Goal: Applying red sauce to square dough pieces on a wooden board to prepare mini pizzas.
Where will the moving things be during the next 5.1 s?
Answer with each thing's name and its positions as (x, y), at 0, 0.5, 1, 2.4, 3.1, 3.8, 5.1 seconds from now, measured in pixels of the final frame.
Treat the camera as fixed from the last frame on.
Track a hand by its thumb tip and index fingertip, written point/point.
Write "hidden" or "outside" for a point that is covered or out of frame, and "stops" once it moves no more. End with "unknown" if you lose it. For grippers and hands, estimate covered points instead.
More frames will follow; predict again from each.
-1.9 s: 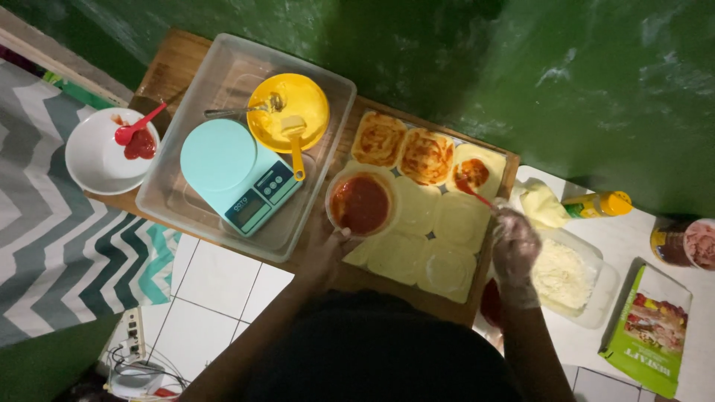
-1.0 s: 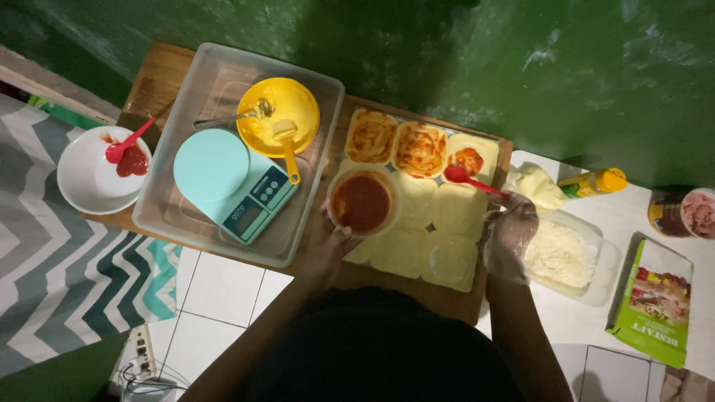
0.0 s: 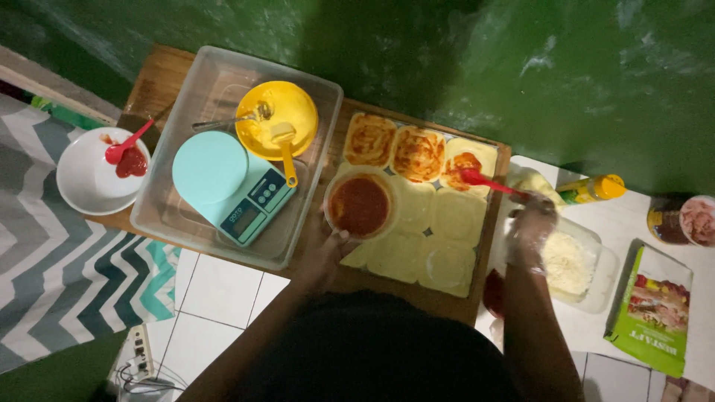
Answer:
clear round tub of red sauce: (360, 205) (357, 209) (359, 212) (347, 212) (348, 213) (351, 211) (353, 208)
red plastic spoon: (489, 183) (489, 166) (484, 164) (510, 162) (490, 160) (498, 171) (505, 180)
left hand: (346, 233)/(334, 200) (344, 239)/(330, 205) (347, 242)/(331, 209) (336, 246)/(320, 205) (337, 246)/(320, 208) (340, 244)/(326, 208) (340, 241)/(328, 201)
right hand: (531, 190)/(519, 186) (528, 176)/(521, 178) (530, 173)/(517, 170) (565, 167)/(542, 167) (548, 170)/(532, 168) (545, 173)/(530, 176) (557, 178)/(543, 185)

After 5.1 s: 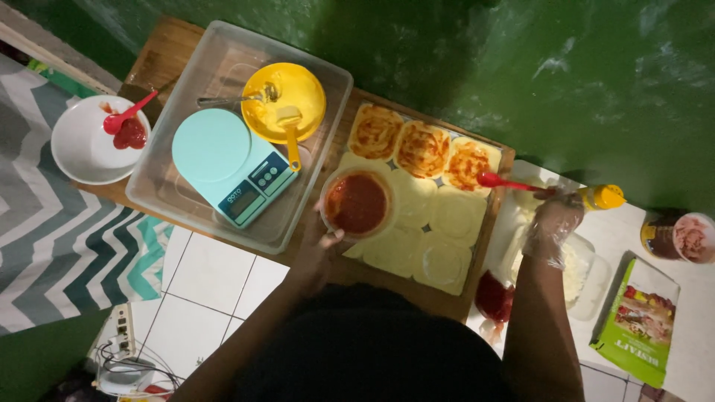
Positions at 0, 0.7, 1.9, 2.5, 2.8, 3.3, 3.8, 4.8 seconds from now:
red plastic spoon: (507, 184) (498, 187) (488, 164) (486, 151) (479, 161) (484, 157) (485, 150) (478, 145)
right hand: (560, 185)/(545, 192) (547, 185)/(540, 189) (537, 161)/(531, 161) (547, 159)/(537, 160) (528, 161)/(518, 162) (546, 167)/(536, 165) (543, 156)/(530, 155) (527, 155)/(521, 152)

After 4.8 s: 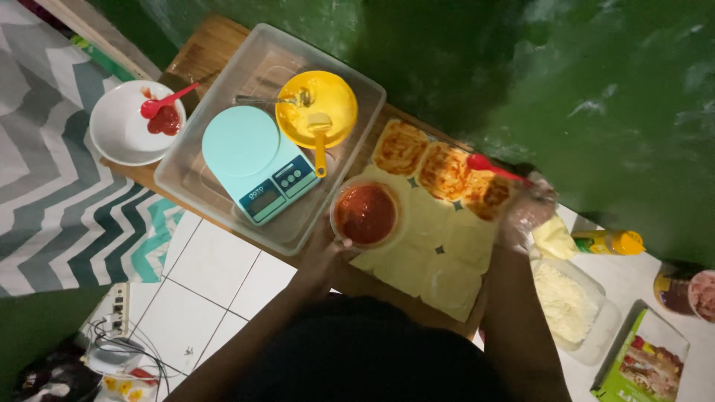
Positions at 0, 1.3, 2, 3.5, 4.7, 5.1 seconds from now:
clear round tub of red sauce: (366, 213) (355, 211) (358, 203) (343, 200) (340, 192) (353, 201)
red plastic spoon: (496, 170) (488, 162) (462, 185) (457, 147) (421, 162) (520, 181)
left hand: (349, 242)/(339, 202) (340, 239)/(331, 202) (343, 233)/(335, 194) (329, 229)/(323, 193) (326, 226)/(315, 191) (338, 230)/(331, 194)
right hand: (544, 185)/(538, 181) (534, 180)/(528, 180) (502, 186)/(498, 195) (500, 149)/(497, 152) (473, 160)/(466, 159) (565, 199)/(557, 201)

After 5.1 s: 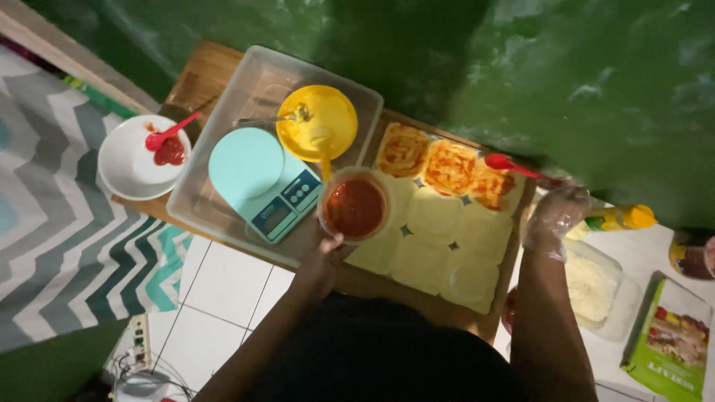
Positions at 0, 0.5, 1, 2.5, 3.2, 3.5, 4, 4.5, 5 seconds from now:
clear round tub of red sauce: (354, 207) (413, 201) (451, 215) (380, 215) (374, 216) stops
red plastic spoon: (516, 168) (548, 191) (467, 224) (529, 187) (525, 181) (519, 173) (517, 170) (522, 178) (547, 182)
left hand: (342, 237)/(332, 202) (396, 232)/(375, 192) (432, 243)/(419, 198) (367, 243)/(356, 202) (365, 248)/(349, 206) (363, 250)/(346, 209) stops
right hand: (563, 181)/(555, 184) (623, 212)/(604, 207) (508, 237)/(497, 235) (543, 199)/(537, 193) (560, 188)/(551, 186) (564, 181)/(556, 177) (560, 179)/(554, 176) (567, 186)/(567, 187) (587, 188)/(573, 184)

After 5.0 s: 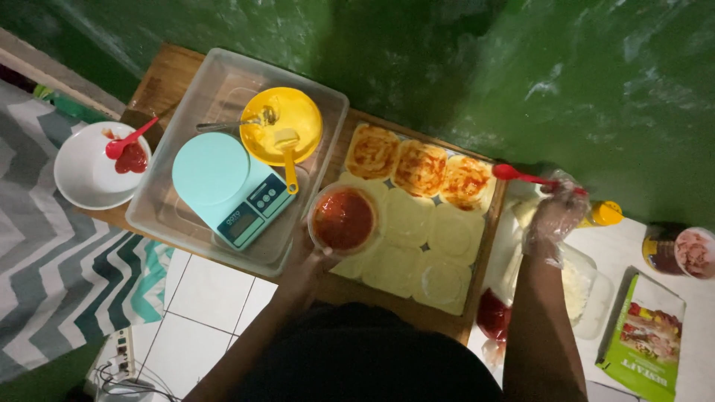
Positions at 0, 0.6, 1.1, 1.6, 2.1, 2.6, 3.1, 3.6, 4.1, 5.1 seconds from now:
red plastic spoon: (525, 176) (506, 179) (496, 193) (492, 191) (487, 208) (483, 212) (484, 209) (484, 203) (483, 196) (493, 168)
left hand: (331, 251)/(319, 214) (333, 249)/(322, 213) (331, 249)/(321, 211) (331, 243)/(327, 208) (325, 244)/(320, 208) (320, 244)/(317, 207) (320, 245)/(316, 210) (324, 244)/(316, 209) (324, 243)/(316, 207) (317, 247)/(303, 210)
right hand: (564, 182)/(550, 179) (551, 184)/(541, 183) (536, 214)/(530, 212) (525, 210)/(519, 209) (509, 230)/(507, 225) (521, 233)/(520, 228) (525, 218)/(517, 217) (530, 213)/(527, 210) (528, 209)/(526, 206) (523, 183)/(530, 171)

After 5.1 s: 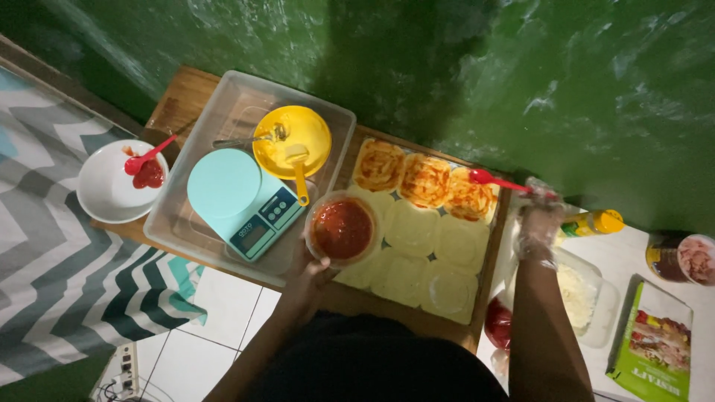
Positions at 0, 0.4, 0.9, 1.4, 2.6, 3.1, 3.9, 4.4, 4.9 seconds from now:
clear round tub of red sauce: (342, 229) (343, 230) (348, 225) (350, 229) (356, 231) (356, 228) (361, 226) (360, 234) (355, 235)
red plastic spoon: (498, 181) (498, 184) (519, 198) (500, 217) (496, 234) (497, 214) (510, 190) (504, 185) (509, 193)
left hand: (328, 261)/(314, 225) (329, 261)/(317, 223) (334, 261)/(325, 220) (333, 258)/(328, 221) (336, 255)/(336, 223) (337, 256)/(333, 220) (344, 255)/(334, 219) (344, 260)/(337, 223) (337, 264)/(328, 224)
right hand: (528, 196)/(535, 184) (533, 190)/(530, 186) (550, 215)/(547, 210) (529, 240)/(526, 237) (524, 262)/(518, 256) (532, 237)/(524, 232) (544, 209)/(537, 203) (538, 195)/(529, 197) (540, 209)/(531, 208)

